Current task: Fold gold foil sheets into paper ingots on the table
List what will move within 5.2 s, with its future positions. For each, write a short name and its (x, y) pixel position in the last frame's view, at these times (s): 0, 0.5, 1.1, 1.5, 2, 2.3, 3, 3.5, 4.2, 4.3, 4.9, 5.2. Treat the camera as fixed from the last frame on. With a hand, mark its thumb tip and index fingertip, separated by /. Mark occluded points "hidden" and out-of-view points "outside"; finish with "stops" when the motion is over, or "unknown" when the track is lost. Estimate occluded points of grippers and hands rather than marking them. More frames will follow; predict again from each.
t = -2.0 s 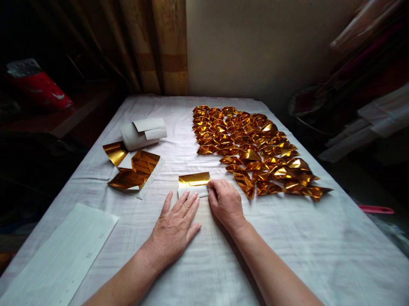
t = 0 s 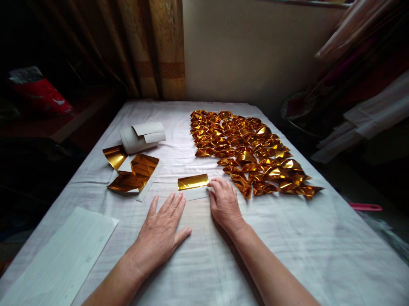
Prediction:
gold foil sheet with white backing: (194, 187) (193, 188) (192, 188) (188, 202) (192, 196) (189, 194) (186, 196) (185, 193) stops
left hand: (189, 227)/(187, 201) (179, 204)/(176, 188) (176, 202)/(180, 199) (170, 200)/(168, 194) (193, 222)/(198, 203) (191, 221)/(191, 197) (185, 213)/(188, 200) (174, 198)/(176, 188) (177, 205)/(184, 198) (177, 206)/(184, 198) (189, 216)/(188, 199) (180, 218)/(183, 202)
right hand: (214, 193)/(207, 186) (205, 196)/(206, 185) (206, 196)/(204, 199) (207, 195)/(206, 196) (207, 188)/(208, 176) (210, 191)/(205, 178) (198, 210)/(195, 205) (198, 194)/(197, 196) (201, 194)/(195, 188) (195, 200)/(188, 191) unknown

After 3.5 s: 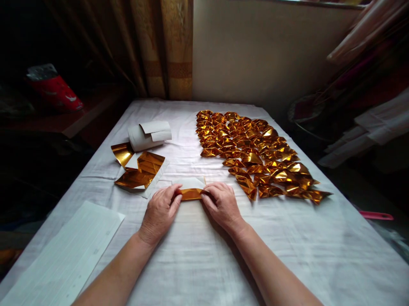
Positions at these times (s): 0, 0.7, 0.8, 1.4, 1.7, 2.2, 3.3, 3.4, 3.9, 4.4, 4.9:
left hand: (179, 196)/(182, 186) (182, 203)/(189, 196) (182, 204)/(189, 196) (193, 214)/(193, 197) (185, 216)/(188, 200) (173, 209)/(178, 201) (188, 202)/(187, 203) (189, 204)/(188, 203) (182, 198)/(180, 202) (182, 199)/(179, 200) (178, 199)/(179, 196)
right hand: (203, 193)/(202, 195) (206, 193)/(200, 187) (200, 199)/(193, 190) unknown

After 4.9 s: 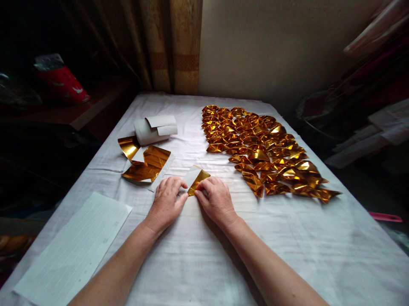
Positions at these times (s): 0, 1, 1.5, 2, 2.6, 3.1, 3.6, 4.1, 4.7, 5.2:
gold foil sheet with white backing: (194, 181) (195, 184) (192, 184) (192, 186) (191, 185) (191, 185) (189, 185) (189, 187) stops
left hand: (184, 193)/(185, 190) (187, 193)/(189, 191) (191, 200)/(197, 192) (192, 203)/(198, 194) (192, 204)/(200, 192) (192, 206)/(199, 197) (192, 203)/(198, 195) (181, 193)/(182, 188) (182, 195)/(183, 192) (183, 192)/(181, 194)
right hand: (197, 190)/(198, 192) (213, 186)/(203, 177) (203, 189)/(201, 190) (205, 190)/(204, 191) (202, 187)/(204, 190) (203, 184)/(203, 187) (202, 191)/(196, 190) (196, 200)/(196, 191) (197, 194)/(198, 193) (202, 188)/(203, 192)

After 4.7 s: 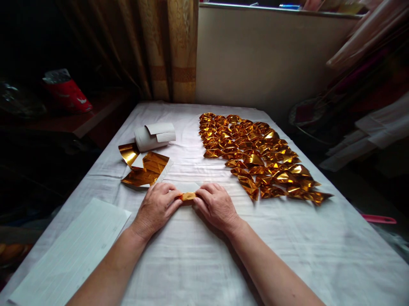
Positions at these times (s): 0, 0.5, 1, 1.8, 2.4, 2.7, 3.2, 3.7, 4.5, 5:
left hand: (181, 200)/(181, 196) (181, 196)/(179, 199) (180, 193)/(178, 188) (180, 194)/(184, 189) (173, 195)/(175, 193) (180, 198)/(185, 190) (179, 195)/(183, 190) (182, 199)/(187, 189) (184, 199)/(188, 197) (179, 199)/(185, 199)
right hand: (195, 198)/(196, 197) (199, 192)/(201, 196) (199, 188)/(204, 193) (186, 210)/(187, 187) (194, 208)/(198, 186) (194, 208)/(198, 186) (203, 197)/(200, 196) (197, 199)/(197, 202) (207, 195)/(194, 192) (206, 198)/(192, 192)

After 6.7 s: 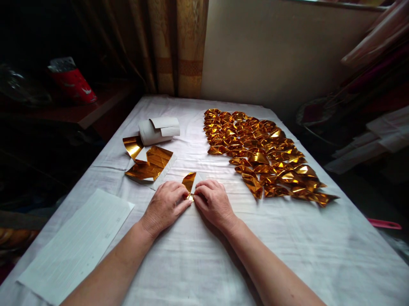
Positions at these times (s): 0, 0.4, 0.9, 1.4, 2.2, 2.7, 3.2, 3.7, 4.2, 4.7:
left hand: (191, 199)/(188, 199) (190, 200)/(187, 199) (185, 202)/(188, 200) (176, 193)/(185, 198) (187, 199)/(191, 197) (188, 198)/(193, 195) (192, 204)/(202, 202) (186, 199)/(196, 195) (180, 202)/(182, 199) (182, 196)/(181, 195)
right hand: (194, 195)/(195, 197) (200, 192)/(197, 192) (208, 187)/(207, 177) (212, 193)/(206, 186) (201, 198)/(198, 199) (204, 193)/(203, 185) (203, 194)/(201, 184) (200, 196)/(196, 192) (197, 206)/(193, 194) (194, 203)/(194, 193)

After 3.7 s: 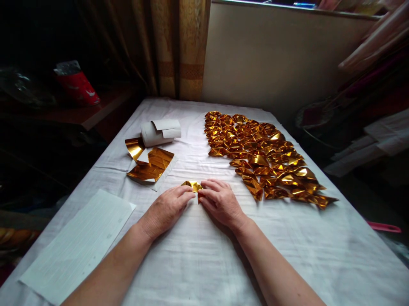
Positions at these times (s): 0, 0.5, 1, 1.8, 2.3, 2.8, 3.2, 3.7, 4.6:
left hand: (187, 200)/(197, 196) (182, 202)/(183, 200) (183, 197)/(182, 196) (182, 188)/(179, 191) (182, 186)/(178, 189) (180, 185)/(180, 185) (179, 185)/(179, 186) (194, 198)/(198, 185) (186, 201)/(189, 185)
right hand: (201, 197)/(197, 193) (198, 206)/(194, 195) (195, 204)/(195, 194) (202, 188)/(201, 191) (203, 186)/(204, 189) (200, 190)/(195, 181) (190, 206)/(192, 185) (195, 206)/(197, 185) (189, 196)/(193, 180)

